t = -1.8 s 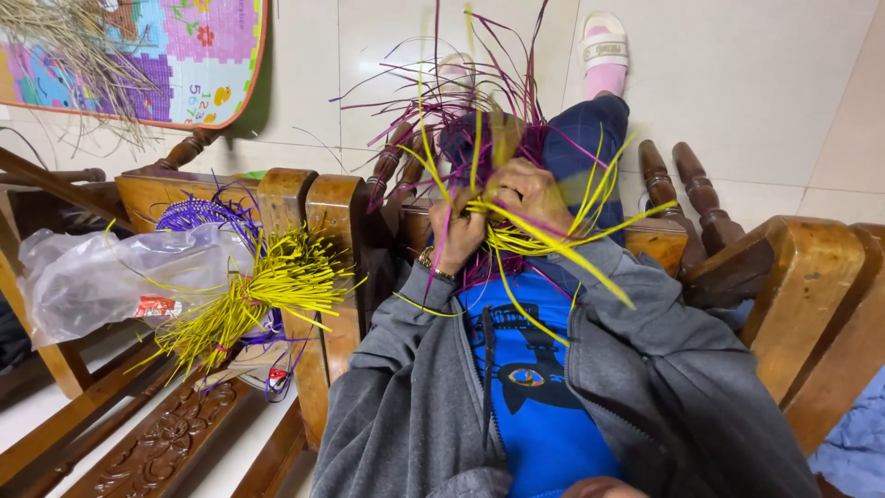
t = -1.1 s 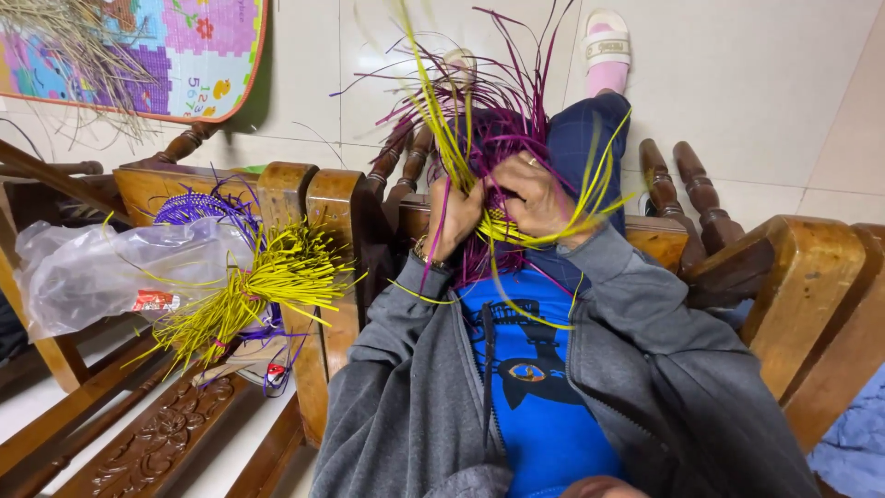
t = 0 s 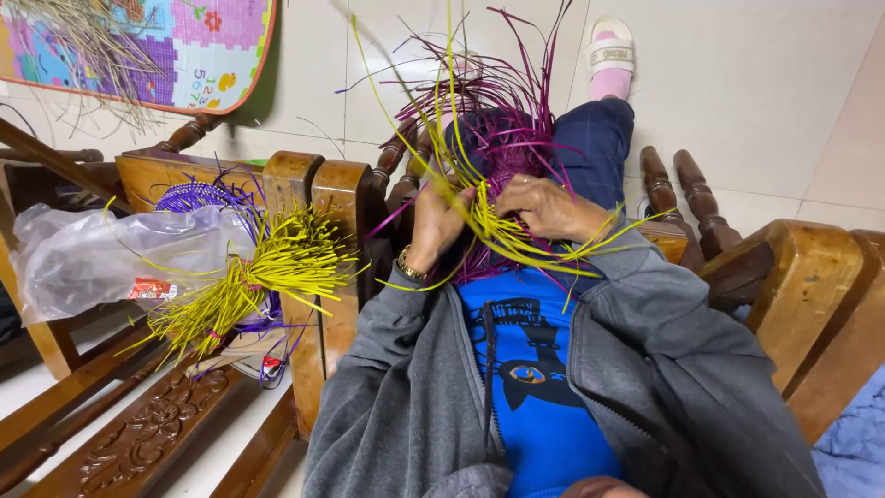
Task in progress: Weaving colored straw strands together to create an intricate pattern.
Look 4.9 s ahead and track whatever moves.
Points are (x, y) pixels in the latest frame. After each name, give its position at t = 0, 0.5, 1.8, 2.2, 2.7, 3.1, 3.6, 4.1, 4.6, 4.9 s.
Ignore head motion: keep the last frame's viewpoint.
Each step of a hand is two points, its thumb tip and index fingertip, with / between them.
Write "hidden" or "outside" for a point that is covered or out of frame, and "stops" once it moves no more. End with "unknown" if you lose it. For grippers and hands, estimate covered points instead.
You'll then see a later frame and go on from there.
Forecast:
left hand: (473, 190)/(465, 178) (479, 184)/(485, 189) (489, 186)/(486, 186) (461, 206)/(455, 197) (468, 207)/(470, 210) (482, 208)/(483, 187) (399, 115)/(433, 120) (457, 251)/(436, 211) (455, 197)/(452, 200) (466, 203)/(467, 200)
right hand: (518, 205)/(490, 218) (485, 184)/(477, 182) (492, 207)/(491, 203) (491, 210)/(482, 186) (492, 209)/(470, 185) (499, 204)/(470, 175) (486, 211)/(476, 178) (487, 211)/(474, 181) (487, 212)/(466, 202) (494, 216)/(472, 230)

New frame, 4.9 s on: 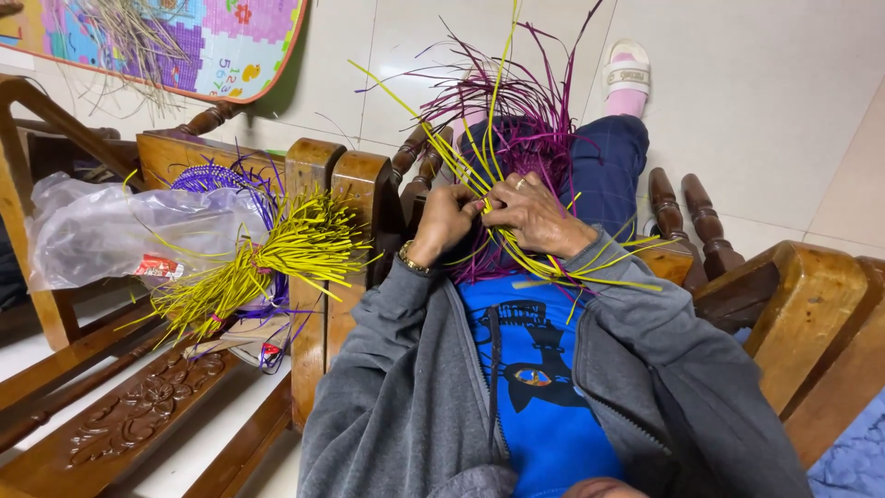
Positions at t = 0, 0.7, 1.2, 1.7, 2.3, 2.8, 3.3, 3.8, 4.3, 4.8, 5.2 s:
left hand: (479, 203)/(480, 200) (489, 197)/(493, 197) (496, 194)/(502, 194) (489, 194)/(495, 190) (500, 178)/(500, 183) (496, 189)/(497, 193) (495, 190)/(495, 195) (492, 181)/(489, 184) (478, 200)/(481, 204) (478, 202)/(483, 205) (474, 205)/(472, 193)
right hand: (507, 216)/(485, 228) (499, 202)/(491, 193) (494, 180)/(495, 188) (493, 189)/(490, 189) (502, 167)/(495, 169) (502, 197)/(502, 200) (507, 185)/(503, 185) (528, 231)/(538, 218) (497, 201)/(476, 185) (483, 184)/(477, 187) (486, 201)/(479, 194)

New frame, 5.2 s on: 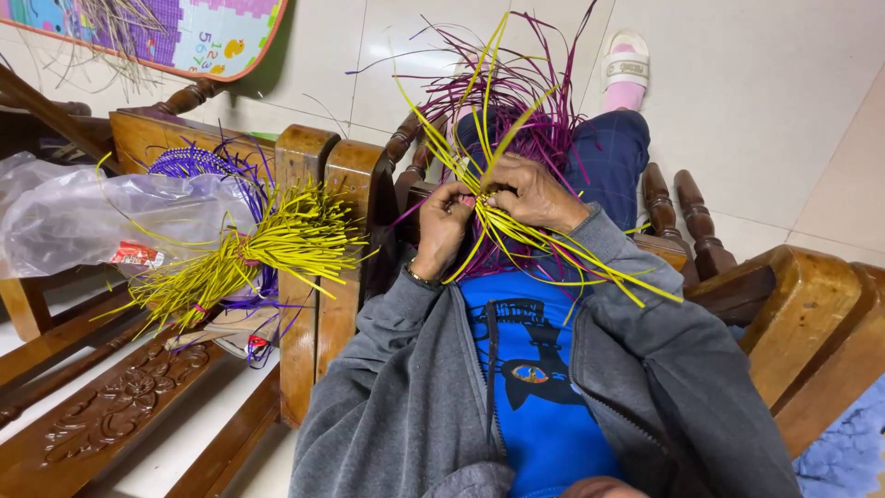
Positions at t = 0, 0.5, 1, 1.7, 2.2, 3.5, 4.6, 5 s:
magenta and yellow straw weaving: (494, 198) (492, 198) (492, 200) (494, 199) (496, 200) (503, 193) (515, 197) (511, 190)
left hand: (474, 199)/(472, 187) (473, 203)/(479, 197) (478, 201)/(480, 200) (478, 195)/(482, 199) (488, 194)/(485, 185) (484, 176)/(479, 193) (485, 214)/(499, 188) (509, 185)/(522, 169)
right hand: (487, 197)/(480, 190) (471, 200)/(477, 194) (472, 194)/(471, 200) (489, 206)/(479, 209) (488, 187)/(482, 185) (510, 188)/(501, 171) (528, 205)/(516, 173) (517, 185)/(513, 162)

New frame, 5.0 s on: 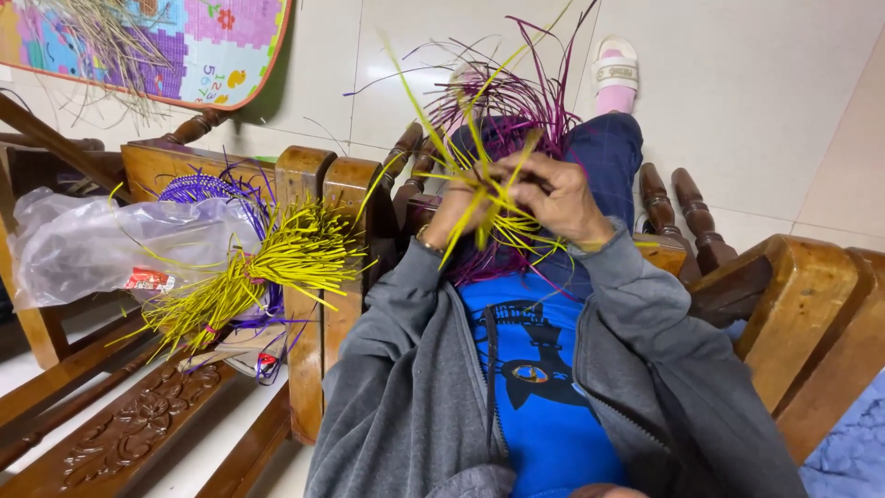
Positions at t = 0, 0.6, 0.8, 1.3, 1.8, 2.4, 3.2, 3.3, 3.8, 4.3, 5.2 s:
left hand: (500, 189)/(512, 173) (468, 154)/(479, 157) (470, 155)/(482, 154) (470, 154)/(484, 148) stops

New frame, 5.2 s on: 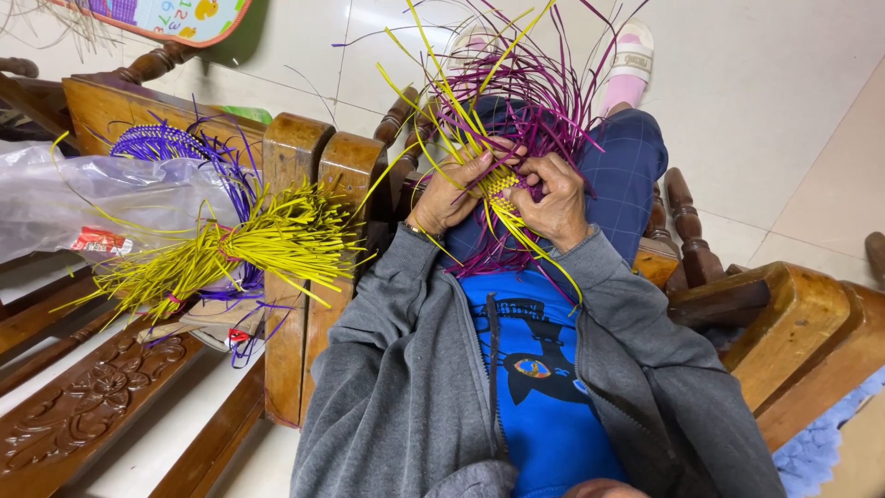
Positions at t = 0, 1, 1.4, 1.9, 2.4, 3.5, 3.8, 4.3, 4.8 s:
magenta and yellow straw weaving: (506, 184) (518, 188) (512, 198) (511, 194) (510, 191) (519, 191) (524, 186) (525, 186) (529, 191)
left hand: (491, 145)/(505, 137) (523, 194)/(529, 145) (531, 264)/(555, 256) (471, 190)/(476, 178) (497, 178)/(502, 182) (508, 184)/(512, 183) (518, 180)/(519, 174) (520, 173)/(521, 165) (523, 178)/(523, 159)
right hand: (508, 188)/(521, 173) (535, 152)/(517, 139) (505, 212)/(499, 198) (505, 236)/(510, 222) (508, 180)/(495, 182) (518, 214)/(516, 217) (524, 203)/(525, 194) (530, 198)/(525, 199) (527, 177)/(526, 167)

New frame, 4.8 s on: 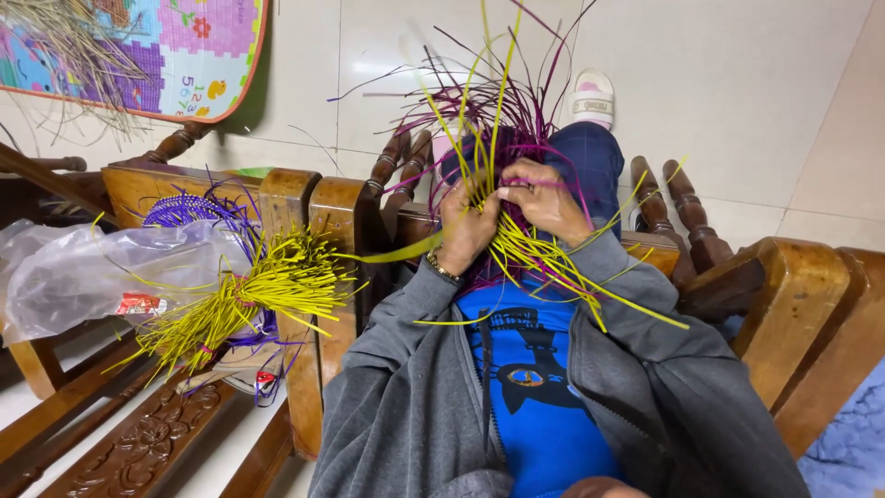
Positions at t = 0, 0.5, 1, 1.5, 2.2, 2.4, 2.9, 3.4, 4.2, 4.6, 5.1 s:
left hand: (497, 191)/(493, 174) (511, 204)/(490, 196) (495, 193)/(487, 193) (481, 195)/(484, 199) (482, 201)/(483, 196) (482, 197)/(487, 191) (485, 203)/(488, 200) (485, 198)/(484, 198) (484, 194)/(483, 193) (482, 193)/(488, 193) (492, 193)/(492, 191)
right hand: (501, 190)/(498, 180) (408, 288)/(407, 294) (517, 200)/(511, 194) (506, 213)/(501, 218) (490, 198)/(488, 183) (490, 201)/(488, 204) (492, 198)/(494, 202) (496, 175)/(495, 185) (504, 175)/(496, 178) (494, 198)/(488, 196) (492, 213)/(492, 213)

